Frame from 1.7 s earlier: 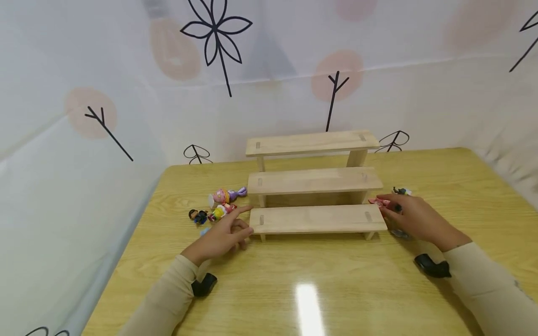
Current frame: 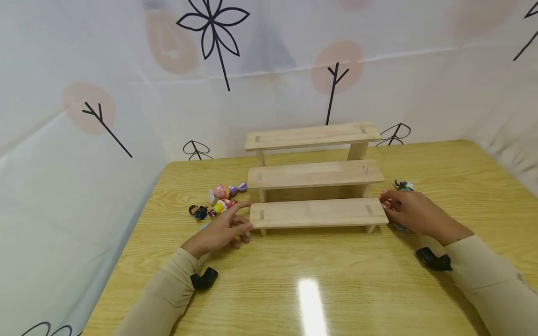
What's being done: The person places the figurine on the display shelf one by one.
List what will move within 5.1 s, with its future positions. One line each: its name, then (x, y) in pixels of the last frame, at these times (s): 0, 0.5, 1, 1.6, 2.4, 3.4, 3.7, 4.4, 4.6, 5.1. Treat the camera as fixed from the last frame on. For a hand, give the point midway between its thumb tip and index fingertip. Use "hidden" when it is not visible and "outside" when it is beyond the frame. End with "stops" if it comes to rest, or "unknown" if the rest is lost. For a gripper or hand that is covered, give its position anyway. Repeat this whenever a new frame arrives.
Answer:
pink Piglet figurine with red body: (388, 203) (390, 203) (388, 200) (393, 195) (401, 182) (397, 177) (393, 177) (352, 168) (334, 168) (297, 167)
right hand: (390, 206) (391, 204) (390, 200) (396, 195) (407, 179) (404, 175) (400, 175) (360, 169) (342, 170) (304, 168)

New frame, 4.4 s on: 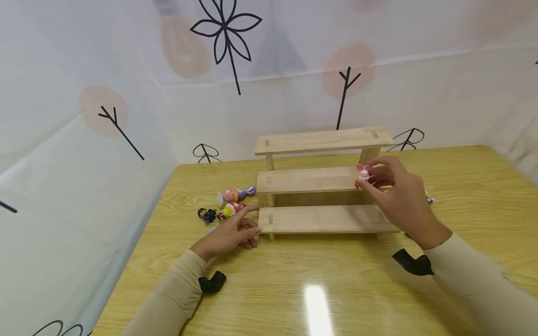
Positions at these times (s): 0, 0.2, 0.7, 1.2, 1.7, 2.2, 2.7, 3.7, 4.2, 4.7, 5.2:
pink Piglet figurine with red body: (364, 175) (346, 175) (308, 173) (281, 173) (274, 172) stops
right hand: (372, 175) (353, 176) (315, 173) (287, 173) (279, 171) (277, 172) (276, 171) (313, 191) (341, 201) (379, 188) (412, 169)

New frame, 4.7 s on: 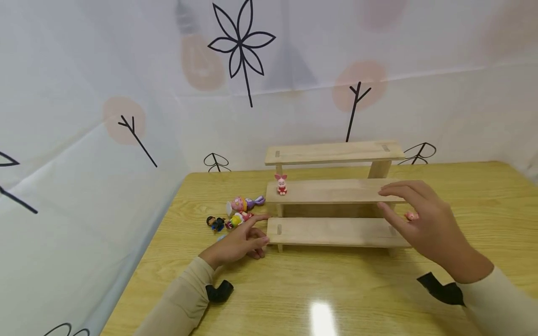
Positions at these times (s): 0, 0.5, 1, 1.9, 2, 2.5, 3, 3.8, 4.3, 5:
small pink figurine: (412, 217) (412, 217) (412, 217) (412, 217) (412, 217) (409, 215) (408, 215) (413, 200) (414, 190) (397, 185)
right hand: (390, 202) (424, 184) (423, 197) (416, 214) (417, 215) (416, 221) (416, 221) (420, 202) (422, 192) (404, 188)

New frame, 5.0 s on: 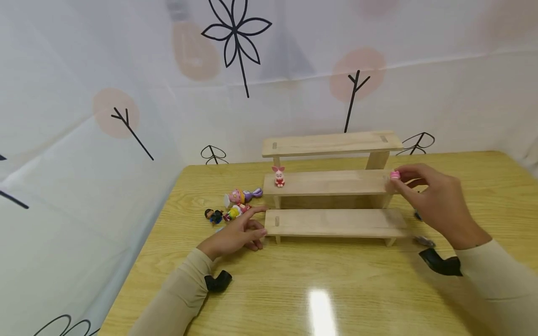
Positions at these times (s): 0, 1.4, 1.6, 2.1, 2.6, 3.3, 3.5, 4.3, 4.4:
small pink figurine: (395, 175) (312, 177) (305, 177) (296, 177) stops
right hand: (402, 179) (318, 180) (311, 179) (302, 179) (301, 181) (301, 182) (301, 181) (313, 187) (315, 195)

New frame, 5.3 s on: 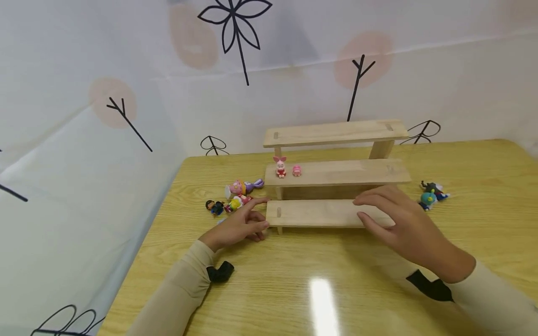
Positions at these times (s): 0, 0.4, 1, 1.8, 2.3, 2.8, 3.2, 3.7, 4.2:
blue Doraemon figurine with teal hat: (428, 200) (428, 200) (428, 200) (428, 200) (428, 200) (427, 200) (427, 198) (428, 190) (430, 178)
right hand: (365, 212) (397, 199) (436, 172) (446, 180) (437, 195) (435, 198) (432, 197) (433, 189) (437, 175)

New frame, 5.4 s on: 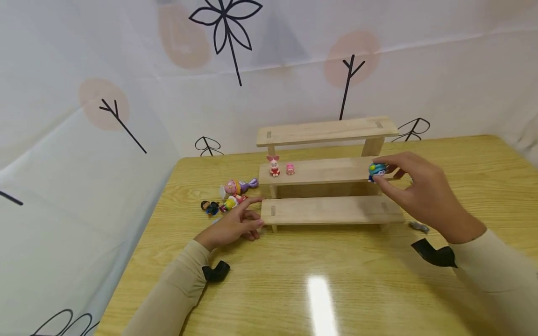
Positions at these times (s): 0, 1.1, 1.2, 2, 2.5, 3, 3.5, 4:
blue Doraemon figurine with teal hat: (377, 173) (318, 166) (316, 166) (311, 166) stops
right hand: (384, 173) (322, 165) (320, 164) (316, 163) (340, 171) (384, 176) (433, 159) (441, 169)

